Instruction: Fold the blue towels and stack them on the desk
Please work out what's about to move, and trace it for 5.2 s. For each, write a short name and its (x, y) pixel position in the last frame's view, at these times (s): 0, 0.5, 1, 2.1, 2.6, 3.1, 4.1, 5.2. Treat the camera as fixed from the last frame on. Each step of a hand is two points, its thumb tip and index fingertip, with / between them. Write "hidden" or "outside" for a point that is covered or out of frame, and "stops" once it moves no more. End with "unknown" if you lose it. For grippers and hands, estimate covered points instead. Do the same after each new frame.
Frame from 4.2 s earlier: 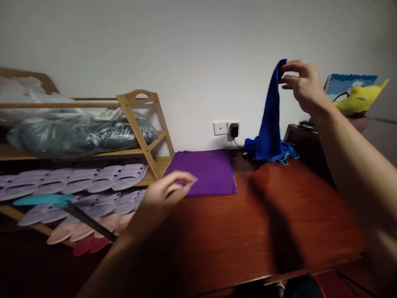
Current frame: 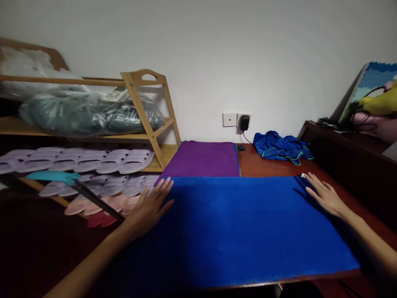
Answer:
blue towel: (234, 228) (238, 227) (238, 227) outside (340, 204) (295, 222) (310, 229) outside
left hand: (171, 203)/(174, 184) (154, 254)/(163, 223) (235, 171)/(231, 172) (331, 101)/(329, 102) (279, 148)/(276, 148) (244, 165)/(243, 165) (251, 189)/(251, 184) (196, 188)/(195, 185)
right hand: (307, 191)/(304, 177) (340, 234)/(332, 210) (279, 282)/(262, 293) unknown

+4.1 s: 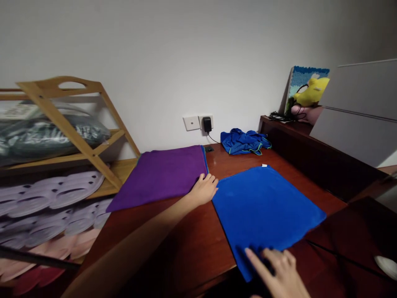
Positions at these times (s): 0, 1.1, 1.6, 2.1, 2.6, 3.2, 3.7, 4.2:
blue towel: (264, 209) hidden (160, 134) (159, 169) (153, 179) (161, 175) stops
blue towel: (246, 140) (246, 140) (246, 140) (246, 140) (246, 140) (246, 140) (244, 142) (220, 150)
left hand: (218, 188)/(218, 183) (117, 207)/(119, 204) (96, 94)/(95, 96) (122, 203)/(132, 200) (110, 214)/(122, 210) (126, 203)/(133, 188) unknown

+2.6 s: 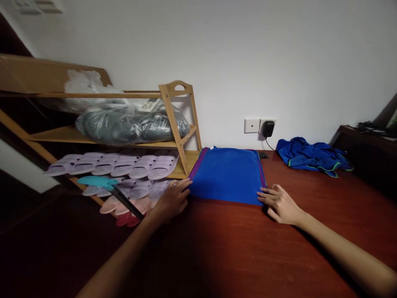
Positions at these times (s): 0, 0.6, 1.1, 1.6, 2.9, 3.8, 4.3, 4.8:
blue towel: (227, 175) (236, 173) stops
blue towel: (310, 154) (310, 154) (312, 153) (317, 162) (277, 285) (263, 235) (267, 248) (272, 263)
left hand: (186, 195)/(193, 193) (196, 189)/(201, 176) unknown
right hand: (266, 203)/(256, 198) (274, 185)/(269, 176) (317, 147)/(319, 145) (351, 133)/(347, 127) (286, 247)/(269, 233) outside unknown

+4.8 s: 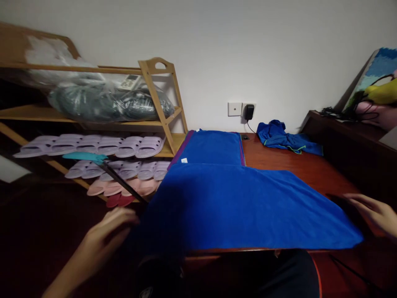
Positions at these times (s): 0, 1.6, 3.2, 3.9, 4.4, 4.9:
blue towel: (239, 209) (236, 209) (248, 206) (250, 205) (259, 210) (326, 194)
left hand: (132, 225)/(141, 225) (181, 175)/(183, 164) (245, 163)/(242, 163) (250, 168)/(248, 165) (256, 153)/(257, 151) (314, 115)/(319, 111)

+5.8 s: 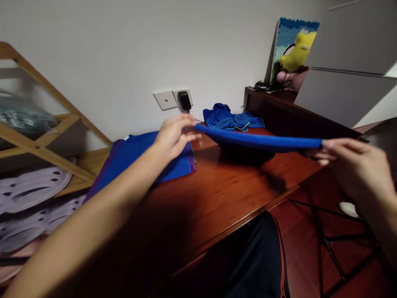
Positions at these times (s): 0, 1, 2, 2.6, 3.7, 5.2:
blue towel: (254, 144) (222, 200) (222, 200) (255, 178) outside (114, 164)
left hand: (196, 123)/(193, 120) (191, 194)/(199, 178) (213, 164)/(207, 160) (209, 157)/(202, 158) outside (90, 186)/(81, 185)
right hand: (324, 144)/(321, 144) (260, 194)/(259, 172) (280, 218)/(273, 212) (284, 217)/(279, 218) (163, 66)/(169, 75) (179, 159)/(181, 160)

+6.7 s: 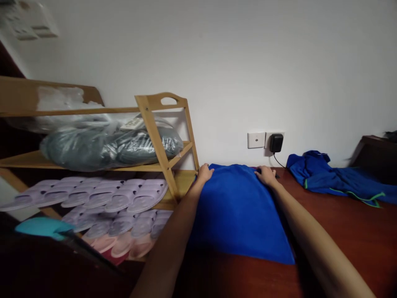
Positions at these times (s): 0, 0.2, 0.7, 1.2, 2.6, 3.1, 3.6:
blue towel with green trim: (354, 184) (354, 184) (354, 184) (354, 184) (354, 184) (359, 184) (342, 203)
left hand: (214, 169)/(211, 166) (212, 167)/(210, 166) (224, 174)/(223, 167) (221, 181)/(219, 171) (214, 219)/(215, 201) (214, 220)/(216, 202) (213, 221)/(215, 207)
right hand: (256, 171)/(256, 170) (256, 170)/(257, 168) (239, 176)/(240, 169) (244, 182)/(248, 172) (330, 185)/(332, 193) (350, 176)/(343, 178) outside/(391, 154)

